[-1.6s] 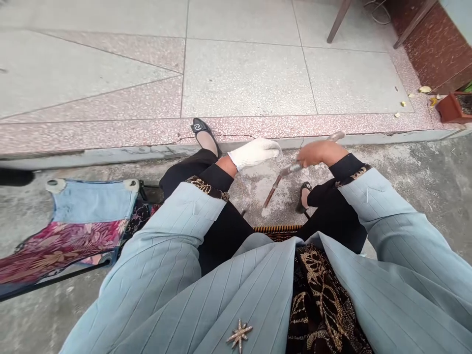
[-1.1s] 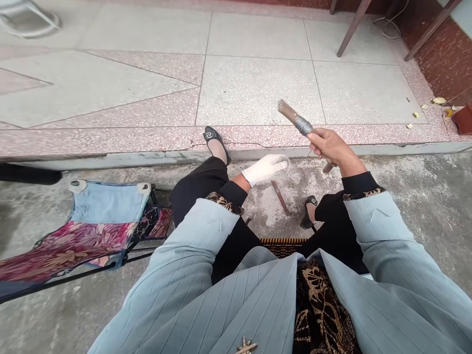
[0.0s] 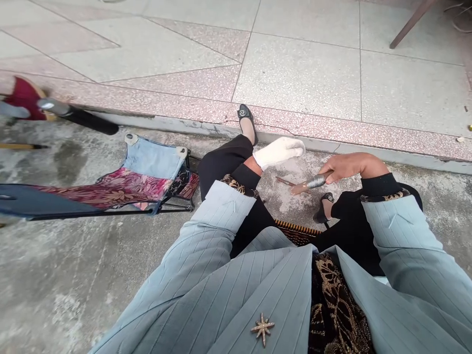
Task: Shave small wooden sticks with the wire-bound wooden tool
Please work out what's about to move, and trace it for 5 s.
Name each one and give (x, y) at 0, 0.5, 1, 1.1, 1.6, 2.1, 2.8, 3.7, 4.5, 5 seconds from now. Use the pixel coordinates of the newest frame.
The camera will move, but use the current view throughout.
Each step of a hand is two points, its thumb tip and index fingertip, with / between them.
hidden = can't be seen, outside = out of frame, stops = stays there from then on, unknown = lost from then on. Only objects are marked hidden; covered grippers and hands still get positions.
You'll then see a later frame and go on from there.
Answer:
wire-bound forked wooden tool: (316, 182) (343, 107) (319, 149) (334, 110) (324, 136) (348, 104) (314, 175) (315, 171) (319, 162) (343, 114)
small brown wooden stick: (288, 183) (302, 184) (300, 177) (300, 173) (301, 179) (299, 171) hidden (302, 165) (301, 171) (299, 169)
coil of thin silver wire: (300, 149) (306, 158) (298, 126) (297, 133) (307, 149) (298, 144) (296, 138) (298, 140) (308, 151) (311, 155)
left hand: (304, 153)/(302, 157) (309, 163)/(303, 167) (300, 129)/(298, 135) (303, 136)/(299, 142) (310, 156)/(304, 159) (304, 147)/(299, 154) (300, 142)/(298, 147) (302, 142)/(300, 148) (310, 155)/(307, 160) (312, 159)/(307, 163)
right hand: (329, 183)/(325, 183) (339, 119)/(339, 123) (328, 156)/(323, 157) (333, 128)/(332, 134) (327, 143)/(328, 144) (344, 112)/(348, 122) (319, 168)/(320, 164) (323, 171)/(322, 166) (323, 168)/(325, 166) (340, 122)/(344, 127)

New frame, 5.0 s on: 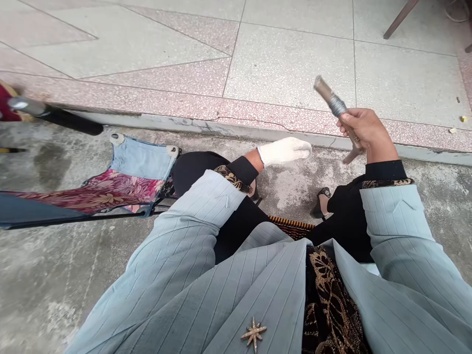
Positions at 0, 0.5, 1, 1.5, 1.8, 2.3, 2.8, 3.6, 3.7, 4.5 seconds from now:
wire-bound forked wooden tool: (338, 107) (315, 168) (328, 116) (331, 124) (333, 106) (327, 132) (327, 119) (323, 160) (333, 129) (341, 116)
small brown wooden stick: (295, 165) (294, 164) (267, 171) (293, 179) (287, 178) (275, 178) (296, 172) (294, 175) (290, 170) (299, 181)
coil of thin silver wire: (306, 150) (298, 138) (305, 152) (301, 141) (305, 150) (299, 141) (301, 154) (291, 137) (294, 142) (298, 144)
left hand: (308, 154)/(303, 159) (300, 142)/(300, 146) (308, 157)/(302, 161) (305, 145)/(304, 150) (308, 155)/(305, 160) (302, 143)/(301, 151) (306, 159)/(300, 164) (291, 139)/(292, 142) (295, 142)/(295, 147) (303, 145)/(301, 153)
right hand: (335, 116)/(339, 122) (325, 171)/(323, 170) (327, 124)/(329, 128) (334, 140)/(329, 142) (329, 114)/(334, 124) (331, 145)/(324, 146) (327, 127)/(332, 129) (331, 166)/(328, 161) (335, 141)/(335, 142) (342, 131)/(336, 135)

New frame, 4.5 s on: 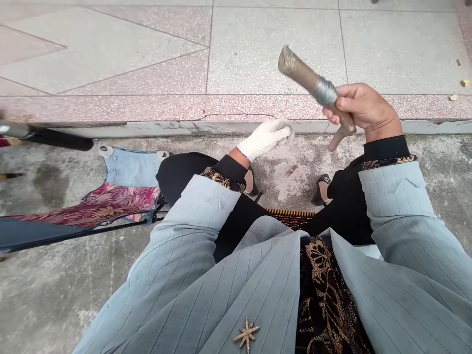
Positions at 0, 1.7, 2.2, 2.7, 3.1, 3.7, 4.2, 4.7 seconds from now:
wire-bound forked wooden tool: (326, 93) (322, 92) (325, 81) (338, 74) (337, 73) (344, 67) (338, 80) (323, 99)
small brown wooden stick: (292, 170) (286, 169) (286, 168) (284, 170) (285, 171) (280, 171) (284, 174) (276, 175)
coil of thin silver wire: (286, 132) (285, 136) (292, 141) (297, 142) (294, 142) (294, 140) (293, 143) (291, 140)
left hand: (292, 132)/(291, 141) (300, 128)/(290, 140) (298, 126)/(299, 140) (301, 129)/(304, 141) (300, 133)/(299, 145) (302, 140)/(303, 145) (302, 153)/(299, 152) (290, 141)/(290, 144)
right hand: (328, 111)/(325, 116) (328, 105)/(323, 110) (327, 91)/(330, 98) (336, 82)/(340, 91) (339, 82)/(340, 93) (346, 82)/(345, 91) (344, 92)/(340, 98) (324, 109)/(325, 109)

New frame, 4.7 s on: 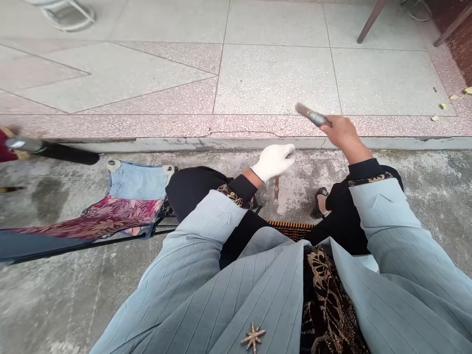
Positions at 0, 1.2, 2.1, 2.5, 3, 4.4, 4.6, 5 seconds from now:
wire-bound forked wooden tool: (318, 119) (298, 135) (301, 163) (303, 174) (312, 124) (304, 135) (319, 115) (300, 151)
small brown wooden stick: (277, 187) (287, 180) (265, 187) (278, 192) (285, 178) (268, 197) (277, 186) (271, 179)
coil of thin silver wire: (290, 154) (285, 147) (295, 158) (297, 165) (296, 157) (288, 153) (295, 158) (284, 151)
left hand: (289, 156)/(289, 158) (286, 146)/(288, 145) (297, 163)/(299, 162) (297, 170)/(301, 172) (302, 159)/(302, 165) (292, 155)/(292, 158) (297, 161)/(297, 166) (283, 154)/(286, 157)
right hand: (320, 127)/(320, 127) (295, 142)/(303, 144) (298, 168)/(317, 167) (300, 179)/(318, 174) (308, 118)/(308, 135) (299, 136)/(311, 144) (311, 117)/(319, 129) (301, 158)/(309, 155)

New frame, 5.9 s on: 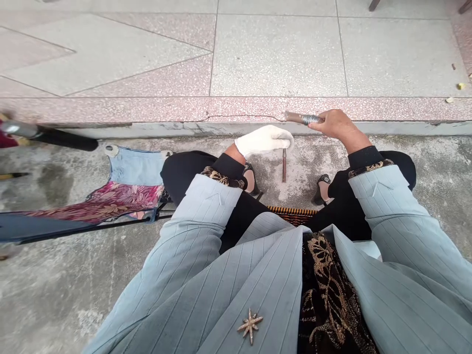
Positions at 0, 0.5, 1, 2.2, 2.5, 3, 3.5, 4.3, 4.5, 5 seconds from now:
wire-bound forked wooden tool: (310, 119) (296, 156) (293, 163) (323, 90) (311, 125) (301, 141) (307, 129) (320, 113) (304, 145) (315, 115)
small brown wooden stick: (284, 164) (285, 165) (276, 170) (278, 169) (283, 174) (277, 164) (290, 160) (281, 171) (278, 173) (285, 168)
coil of thin silver wire: (287, 141) (278, 128) (278, 128) (292, 141) (289, 142) (282, 136) (293, 149) (293, 151) (289, 142) (291, 148)
left hand: (289, 146)/(290, 150) (279, 133)/(282, 136) (280, 133)/(282, 137) (296, 146)/(295, 149) (292, 146)/(291, 150) (286, 141)/(287, 144) (298, 152)/(296, 157) (297, 157)/(295, 160) (291, 148)/(292, 151) (294, 149)/(293, 154)
right hand: (308, 125)/(318, 127) (298, 163)/(311, 160) (296, 171)/(306, 167) (318, 101)/(324, 112) (317, 133)/(319, 134) (307, 149)/(310, 148) (313, 137)/(315, 137) (322, 122)/(326, 126) (313, 147)/(317, 148) (316, 127)/(318, 133)

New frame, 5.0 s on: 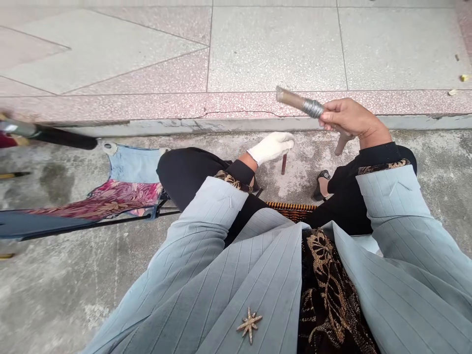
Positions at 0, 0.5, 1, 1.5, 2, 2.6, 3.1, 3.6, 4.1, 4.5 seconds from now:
wire-bound forked wooden tool: (313, 108) (301, 140) (308, 124) (302, 155) (311, 120) (296, 173) (304, 134) (298, 133) (309, 125) (301, 122)
small brown wooden stick: (284, 163) (288, 191) (277, 187) (279, 182) (287, 181) (279, 172) (278, 175) (271, 175) (285, 173) hidden
coil of thin silver wire: (289, 143) (291, 159) (286, 159) (287, 156) (289, 157) (284, 153) (288, 159) (284, 151) (289, 161) hidden
left hand: (292, 144)/(291, 149) (296, 161)/(294, 165) (291, 157)/(289, 163) (288, 159)/(287, 160) (292, 159)/(291, 164) (286, 154)/(286, 159) (293, 160)/(290, 166) (286, 153)/(287, 158) (294, 163)/(291, 168) unknown
right hand: (314, 121)/(316, 127) (306, 146)/(309, 144) (312, 136)/(312, 137) (310, 158)/(312, 158) (314, 126)/(318, 129) (305, 171)/(305, 171) (309, 141)/(312, 140) (303, 145)/(307, 146) (313, 134)/(315, 135) (304, 139)/(305, 141)

